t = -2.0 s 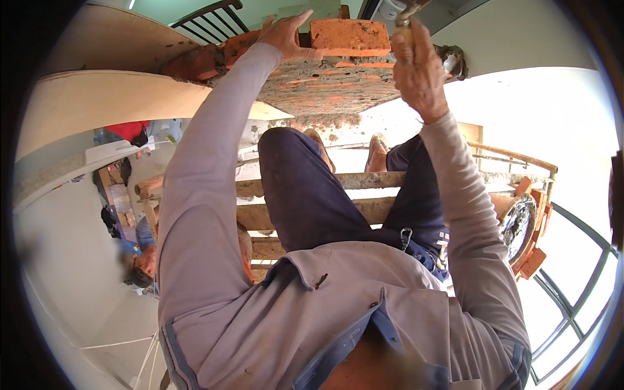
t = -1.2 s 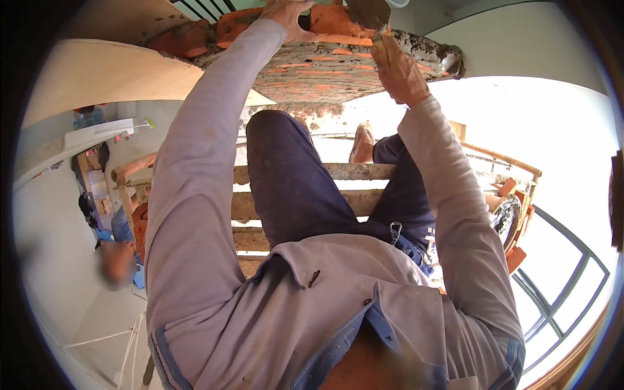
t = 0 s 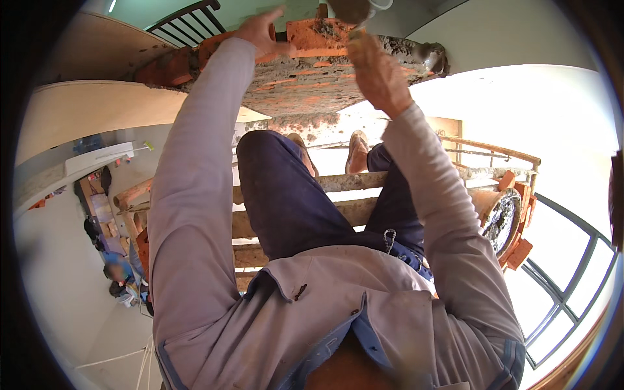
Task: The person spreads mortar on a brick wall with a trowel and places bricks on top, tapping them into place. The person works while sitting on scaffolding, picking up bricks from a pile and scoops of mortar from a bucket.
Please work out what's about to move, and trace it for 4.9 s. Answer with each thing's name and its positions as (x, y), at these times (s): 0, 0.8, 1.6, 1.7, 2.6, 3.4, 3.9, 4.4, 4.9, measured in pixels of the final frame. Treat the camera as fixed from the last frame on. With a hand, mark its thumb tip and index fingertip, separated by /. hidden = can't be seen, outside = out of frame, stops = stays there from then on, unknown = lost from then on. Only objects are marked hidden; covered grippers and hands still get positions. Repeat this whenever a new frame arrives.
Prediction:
steel trowel with wooden handle: (352, 13) (364, 58) (330, 13) (305, 10) (510, 111) (492, 251) (504, 210) (320, 25) (300, 50)
left hand: (289, 48)/(280, 12) (344, 39)/(345, 27) (366, 83)/(355, 50) (372, 83)/(360, 49) (341, 121)/(340, 103) (335, 134)/(318, 131) (354, 144)/(342, 147) (365, 153)/(356, 147) (369, 157)/(358, 145)
right hand: (352, 50)/(357, 44) (406, 63)/(403, 59) (355, 2)/outside outside (530, 187)/(536, 162) (493, 270)/(486, 274) (508, 264)/(508, 242) (366, 57)/(353, 40) (325, 70)/(324, 78)

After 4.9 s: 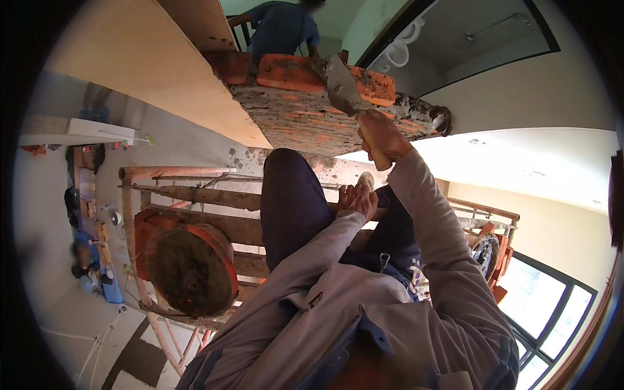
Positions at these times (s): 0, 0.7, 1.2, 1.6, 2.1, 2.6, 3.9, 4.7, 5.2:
steel trowel with wooden handle: (346, 94) (356, 92) (330, 89) (360, 114) (395, 83) (290, 47) (482, 273) (453, 190) (258, 69)
left hand: (372, 195)/(364, 184) (373, 197)/(366, 185) (374, 199)/(364, 189) (375, 196)/(365, 185) (374, 200)/(364, 190) (379, 201)/(367, 185) (333, 176)/(322, 169) (348, 182)/(337, 178) (358, 191)/(353, 183)
right hand: (362, 115)/(357, 121) (372, 111)/(377, 118) (338, 108)/(341, 118) (391, 145)/(391, 137) (428, 120)/(423, 103) (324, 50)/(319, 48) (490, 292)/(488, 294) (469, 247)/(467, 229) (285, 102)/(287, 89)

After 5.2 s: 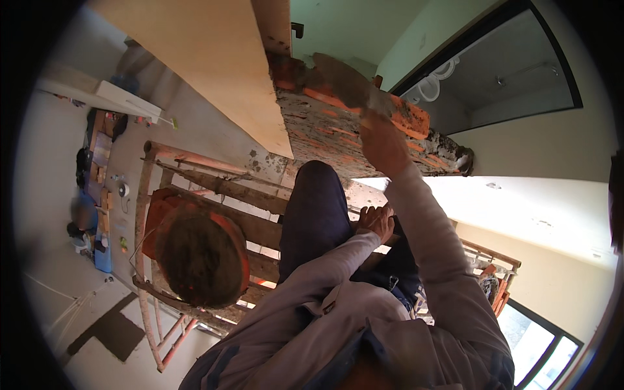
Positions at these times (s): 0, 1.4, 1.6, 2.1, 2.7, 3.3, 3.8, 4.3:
steel trowel with wooden handle: (351, 88) (329, 108) (346, 119) (346, 107) (378, 70) (502, 233) (484, 316) (470, 307)
left hand: (389, 221)/(385, 212) (394, 229)/(391, 220) (394, 225)/(390, 212) (390, 231)/(385, 217) (391, 229)/(384, 210) (382, 217)/(374, 209) (376, 208)/(366, 204) (376, 205)/(363, 203)
right hand: (366, 126)/(369, 115) (346, 144)/(347, 132) (363, 155)/(364, 141) (363, 144)/(362, 136) (411, 93)/(406, 82) (509, 275)/(511, 265) (484, 335)/(486, 338) (470, 327)/(466, 329)

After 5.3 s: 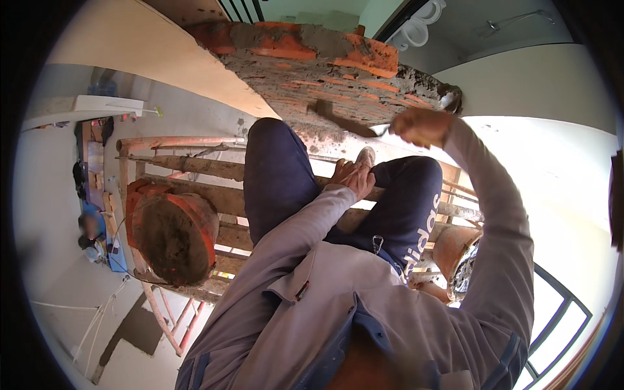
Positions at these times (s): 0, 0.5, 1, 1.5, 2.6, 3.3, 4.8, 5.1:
steel trowel with wooden handle: (353, 126) (370, 90) (327, 63) (339, 60) (377, 29) (501, 269) (516, 259) (498, 226)
red clay brick: (508, 294) (508, 294) (508, 294) (508, 294) (508, 294) (508, 294) (492, 261) (486, 239)
left hand: (369, 176)/(365, 163) (376, 174)/(367, 171) (380, 174)/(371, 174) (382, 178)/(372, 173) (370, 176)/(364, 167) (349, 154)/(344, 148) (482, 219)/(483, 199) (441, 170)/(436, 159)
right hand: (402, 137)/(398, 138) (391, 123)/(392, 114) (374, 80)/(372, 70) (386, 82)/(385, 70) (404, 45)/(393, 35) (472, 294)/(473, 297) (496, 260)/(492, 259) (481, 239)/(478, 241)

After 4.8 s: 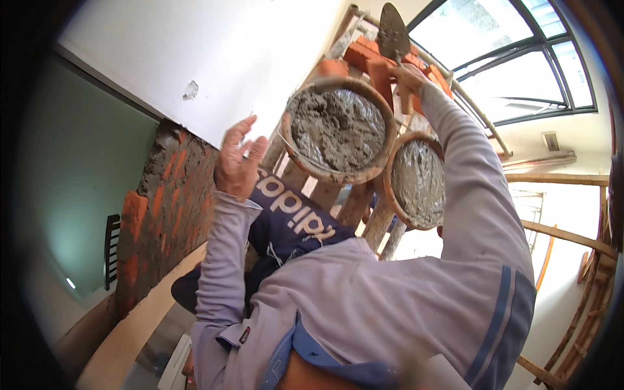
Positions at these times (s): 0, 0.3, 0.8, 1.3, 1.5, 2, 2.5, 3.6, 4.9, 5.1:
steel trowel with wooden handle: (394, 41) (344, 59) (361, 51) (346, 33) outside (118, 151) (253, 161) (127, 148) (115, 162) (126, 166)
red clay brick: (381, 80) (351, 83) (370, 78) (369, 73) (373, 48) (128, 200) (149, 156) (145, 164) stops
left hand: (260, 140)/(250, 123) (210, 181)/(209, 174) (197, 205)/(197, 198) (216, 185)/(210, 175) (298, 156)/(250, 117) (166, 208)/(115, 202) (148, 183)/(136, 148) (155, 186)/(132, 167) (154, 193)/(125, 175) (155, 184)/(130, 169)
right hand: (386, 71)/(385, 74) (353, 87)/(358, 88) (362, 80)/(366, 82) (371, 71)/(370, 61) (384, 45)/(375, 24) (138, 188)/(149, 175) (260, 193)/(257, 193) (158, 172)/(149, 151) (126, 176)/(112, 150) (152, 178)/(141, 163)

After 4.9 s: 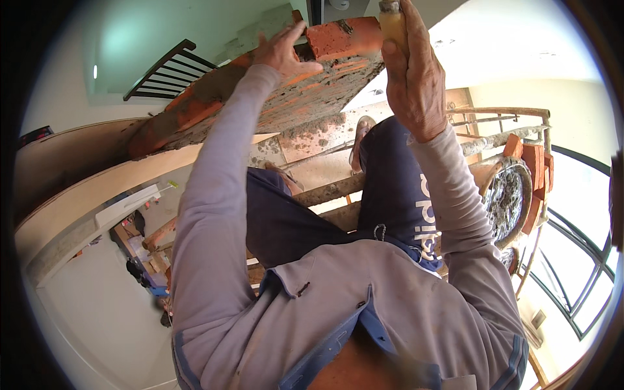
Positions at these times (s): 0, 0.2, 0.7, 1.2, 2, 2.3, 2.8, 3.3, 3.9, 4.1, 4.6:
steel trowel with wooden handle: (392, 18) (344, 22) (353, 5) (404, 7) (403, 14) (360, 2) outside (363, 2) outside (359, 24) (403, 62)
red clay brick: (343, 39) (343, 39) (337, 38) (346, 38) (341, 38) (339, 39) (345, 37) (344, 38) (345, 38) (344, 42) (359, 41)
left hand: (315, 68)/(300, 21) (324, 62)/(309, 22) (323, 62)/(309, 25) (323, 62)/(310, 25) (310, 52)/(298, 19) (324, 62)/(308, 25) (325, 62)/(311, 26) (325, 62)/(311, 26) (323, 63)/(310, 26) (328, 63)/(315, 27) (358, 32)/(351, 26)
right hand: (387, 44)/(404, 6) (360, 64)/(364, 39) (369, 53)/(373, 26) (382, 54)/(390, 32) (389, 40)/(400, 9) (372, 60)/(378, 36) (367, 62)/(374, 38) (371, 63)/(373, 40) (388, 51)/(393, 29) (382, 66)/(384, 50) (455, 74)/(444, 68)

